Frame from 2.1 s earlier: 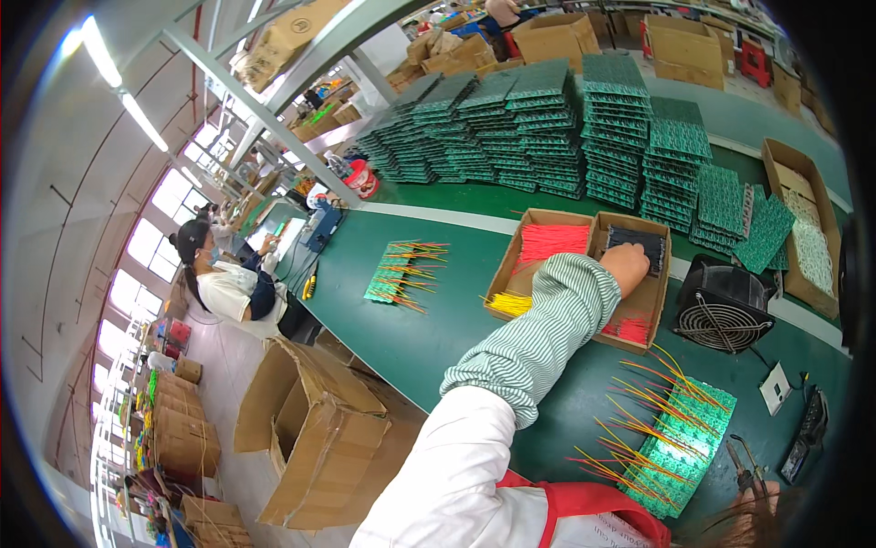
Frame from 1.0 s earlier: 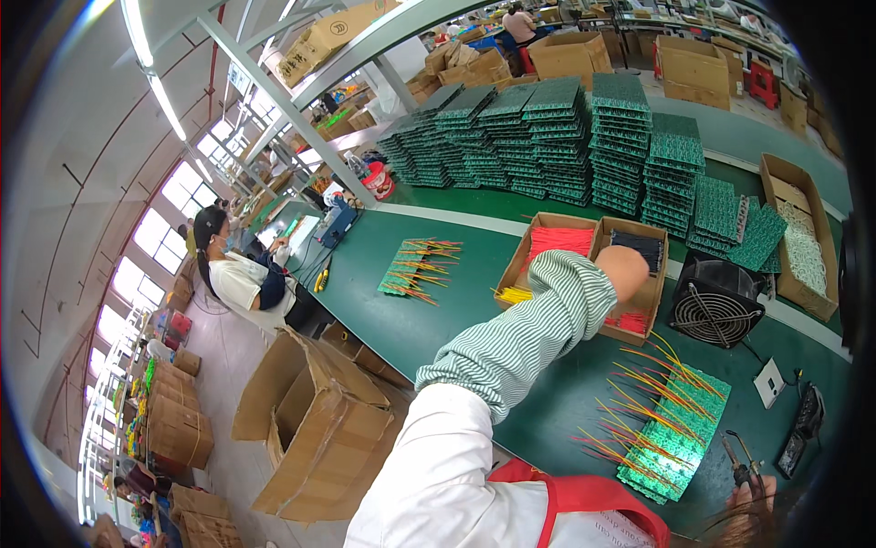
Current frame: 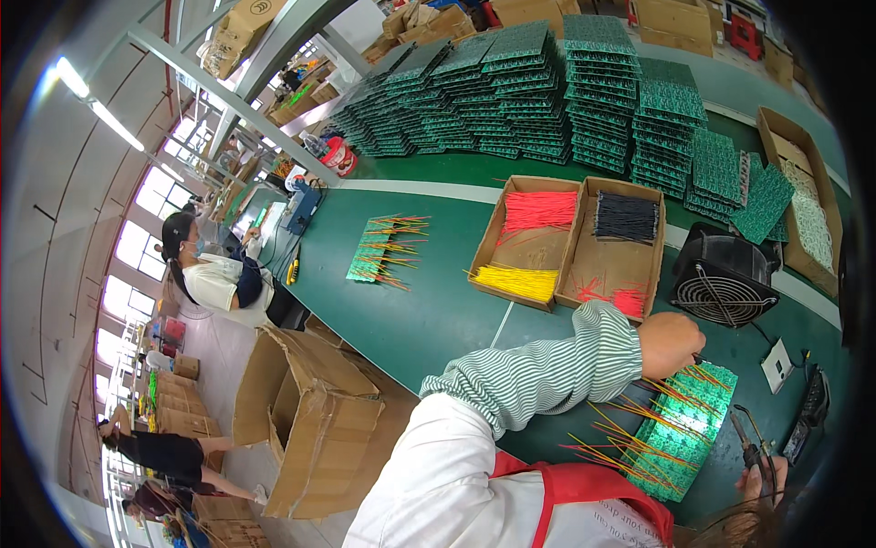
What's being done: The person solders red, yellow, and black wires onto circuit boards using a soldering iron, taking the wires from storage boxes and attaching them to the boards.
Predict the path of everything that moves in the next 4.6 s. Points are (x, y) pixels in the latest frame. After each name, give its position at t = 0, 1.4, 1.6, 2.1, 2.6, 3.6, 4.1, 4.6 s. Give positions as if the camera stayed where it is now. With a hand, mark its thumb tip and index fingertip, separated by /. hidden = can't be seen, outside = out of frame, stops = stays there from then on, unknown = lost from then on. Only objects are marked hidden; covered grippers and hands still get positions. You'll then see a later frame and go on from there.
soldering iron with solder feeder: (756, 463) (736, 452) (736, 450) (739, 451) (748, 458) (751, 451) (757, 440) (761, 446)
small bunch of black wires: (697, 358) (658, 356) (659, 356) (660, 355) (668, 316) (675, 361) hidden hidden
left hand: (688, 366)/(686, 356) (665, 371)/(664, 361) (666, 371)/(665, 362) (668, 369)/(665, 361) (674, 330)/(674, 320) (678, 372)/(682, 363) (694, 338)/(690, 328) (710, 378)/(708, 368)
right hand: (762, 466)/(765, 465) (719, 431)/(727, 428) (720, 429)/(727, 426) (721, 429)/(729, 426) (735, 439)/(742, 437) (735, 436)/(743, 434) (762, 424)/(763, 424) (765, 435)/(767, 434)

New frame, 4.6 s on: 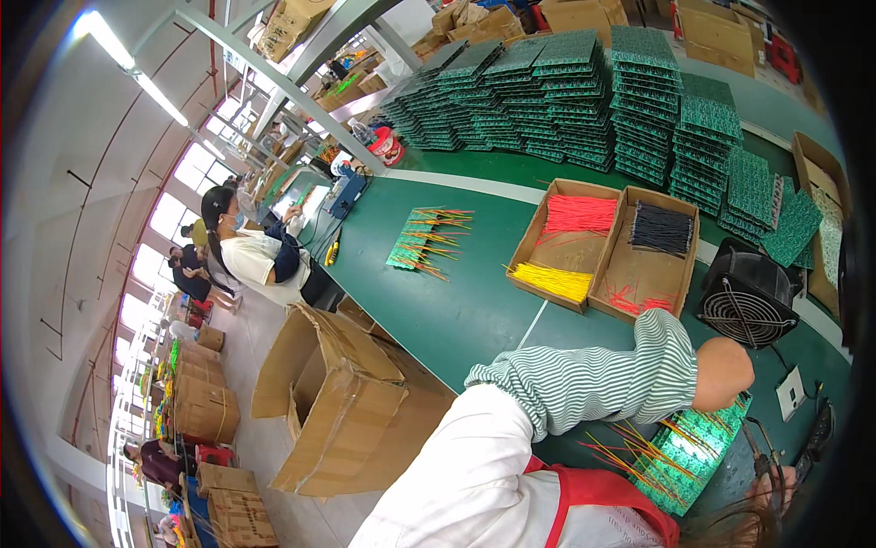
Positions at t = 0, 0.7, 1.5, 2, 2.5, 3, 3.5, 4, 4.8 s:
soldering iron with solder feeder: (765, 474) (766, 490) (758, 486) (760, 489) (762, 495) (762, 495) (764, 503) (760, 484) (750, 494)
small bunch of black wires: hidden hidden (712, 382) (713, 382) (730, 391) (728, 394) hidden hidden (709, 414)
left hand: (725, 396)/(724, 386) (715, 392)/(715, 384) (715, 396)/(715, 385) (715, 397)/(715, 385) (729, 397)/(731, 385) (727, 406)/(731, 393) (729, 371)/(726, 366) (605, 346)/(602, 342) (693, 414)/(691, 403)
right hand: (771, 463)/(772, 463) (758, 476)/(764, 475) (749, 460)/(754, 459) (752, 466)/(756, 465) (755, 473)/(760, 472) (754, 472)/(761, 470) (763, 491)/(765, 493) (761, 486)/(762, 488) (751, 494)/(755, 495)

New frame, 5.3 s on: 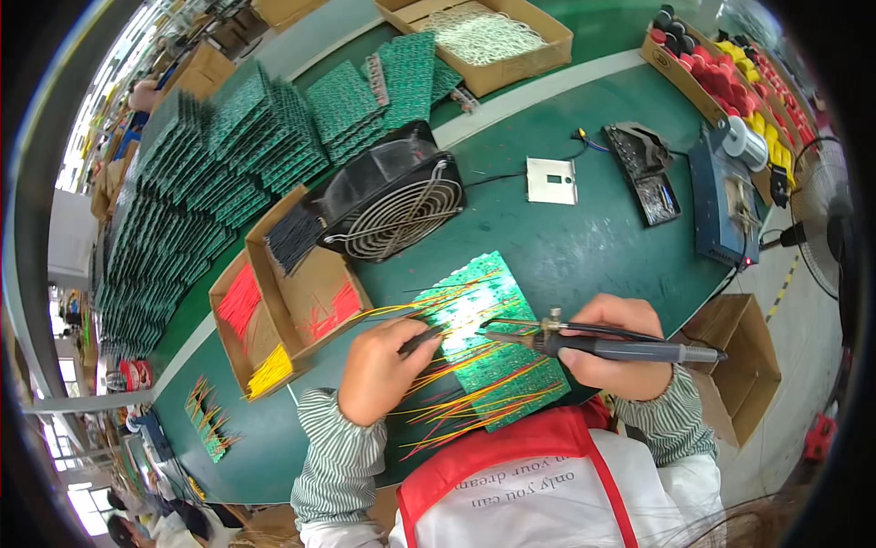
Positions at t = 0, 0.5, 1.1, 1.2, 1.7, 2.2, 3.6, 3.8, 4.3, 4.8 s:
soldering iron with solder feeder: (609, 349) (590, 345) (599, 343) (603, 343) (612, 338) (615, 335) (636, 328) (641, 329) (648, 324) (646, 317)
small bunch of black wires: (416, 341) (427, 345) (425, 346) (419, 345) (450, 337) (449, 337) (472, 322) (414, 297) (493, 314) (489, 310)
left hand: (437, 344)/(426, 333) (445, 347)/(435, 339) (443, 349)/(436, 340) (436, 347)/(429, 338) (465, 339)/(458, 329) (465, 338)/(457, 328) (485, 326)/(475, 318) (429, 295)/(420, 290) (508, 317)/(496, 309) (496, 320)/(491, 312)
right hand: (565, 355)/(575, 336) (545, 354)/(554, 338) (554, 351)/(564, 336) (559, 350)/(569, 335) (568, 344)/(577, 330) (571, 343)/(580, 327) (598, 333)/(605, 320) (604, 333)/(613, 318) (608, 329)/(616, 315) (611, 322)/(619, 312)

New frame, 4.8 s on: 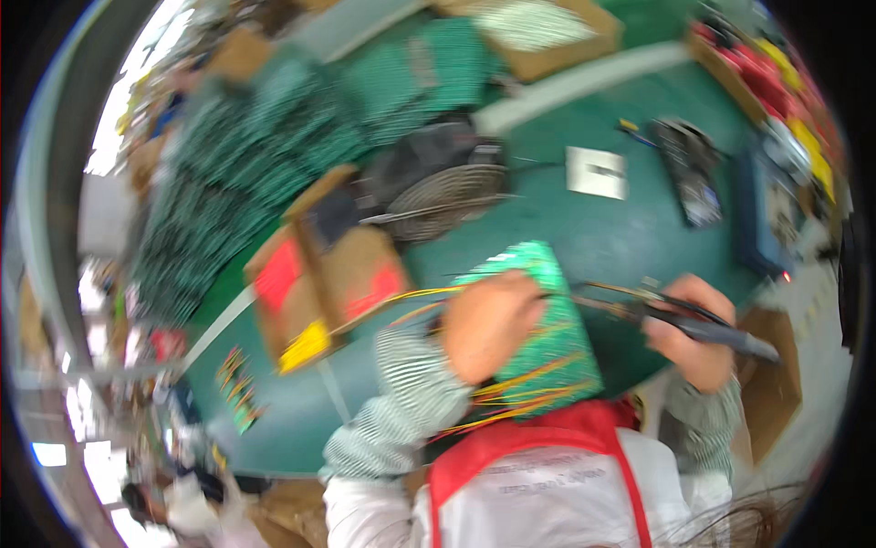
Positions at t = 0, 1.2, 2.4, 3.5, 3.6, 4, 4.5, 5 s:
soldering iron with solder feeder: (691, 326) (672, 330) (636, 380) (659, 375) (662, 375) (673, 374) (684, 372) (684, 370)
small bunch of black wires: (538, 297) hidden (482, 356) (505, 348) (505, 348) (475, 342) (531, 343) (531, 342)
left hand: (544, 308)/(540, 299) (520, 345)/(509, 341) (501, 359)/(494, 352) (521, 351)/(513, 344) (520, 351)/(512, 344) (489, 332)/(481, 327) (542, 345)/(535, 337) (542, 345)/(539, 338)
right hand: (657, 326)/(666, 317) (666, 334)/(675, 323) (595, 384)/(606, 368) (620, 376)/(631, 362) unknown

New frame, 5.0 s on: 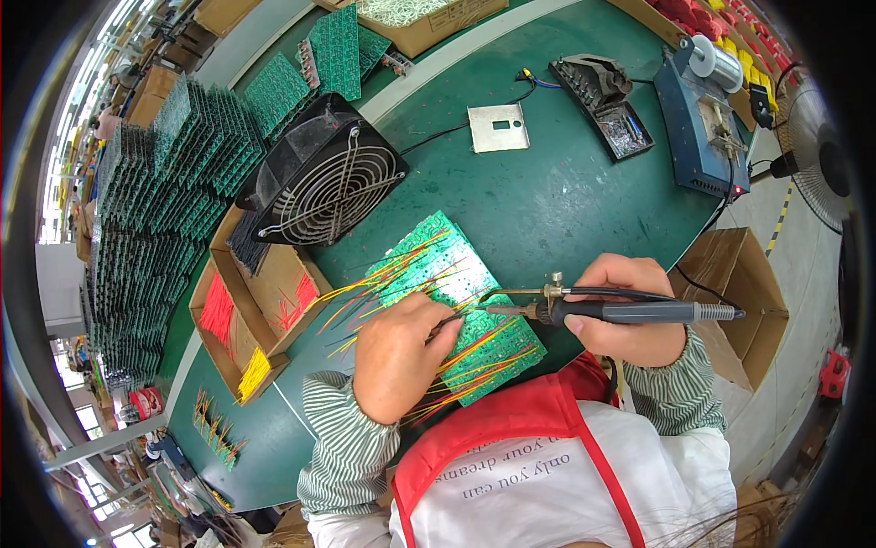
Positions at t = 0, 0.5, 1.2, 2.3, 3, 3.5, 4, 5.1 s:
soldering iron with solder feeder: (620, 312) (615, 315) (637, 310) (646, 310) (630, 355) (599, 370) (597, 371) (599, 364)
small bunch of black wires: (442, 325) (440, 326) (398, 319) (455, 312) (446, 395) (411, 385) (411, 380) (400, 381)
left hand: (455, 326)/(450, 318) (455, 326)/(449, 319) (409, 307)/(403, 301) (464, 315)/(455, 311) (462, 393)/(457, 386) (431, 381)/(421, 378) (432, 373)/(423, 370) (414, 369)/(407, 367)
right hand: (573, 324)/(580, 304) (566, 326)/(575, 307) (588, 318)/(597, 301) (603, 318)/(611, 297) (586, 367)/(595, 345) (556, 384)/(567, 365) stops

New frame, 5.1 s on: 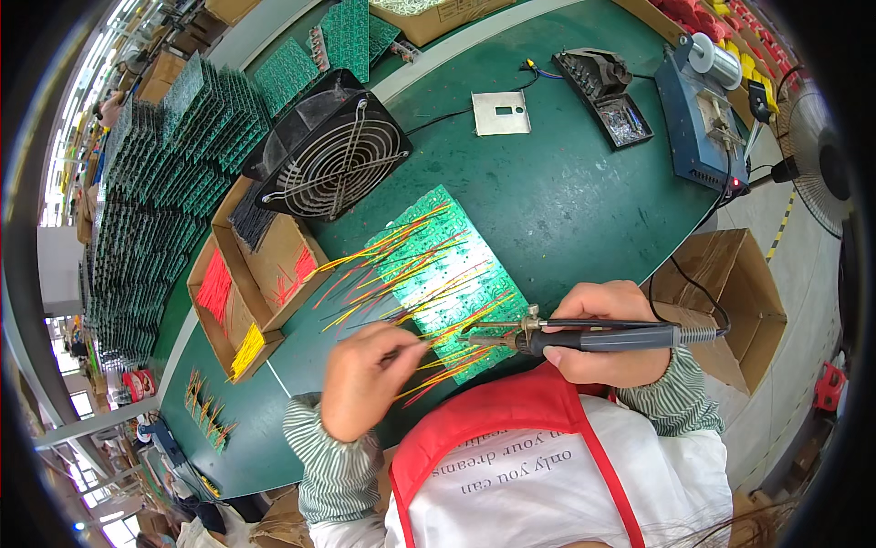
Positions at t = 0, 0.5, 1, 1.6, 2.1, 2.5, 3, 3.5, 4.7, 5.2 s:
soldering iron with solder feeder: (597, 338) (611, 331) (611, 330) (635, 323) (627, 322) (644, 308) (627, 254) (603, 185) (634, 222) (636, 225)
small bunch of black wires: (394, 356) (435, 344) (435, 343) (460, 328) (463, 329) hidden hidden hidden hidden hidden
left hand: (409, 345)/(402, 342) (452, 342)/(445, 338) (451, 340)/(444, 335) (468, 329)/(462, 323) (479, 327)/(472, 322) (463, 330)/(461, 324) (273, 263)/(268, 256) (288, 208)/(289, 204) (282, 213)/(281, 208) (273, 221)/(278, 213)
right hand: (553, 355)/(563, 333) (567, 343)/(576, 323) (567, 344)/(575, 324) (589, 335)/(599, 314) (585, 333)/(593, 313) (601, 317)/(610, 295) (605, 256)/(612, 240) (596, 184)/(599, 190) (629, 215)/(629, 211) (634, 219)/(636, 211)

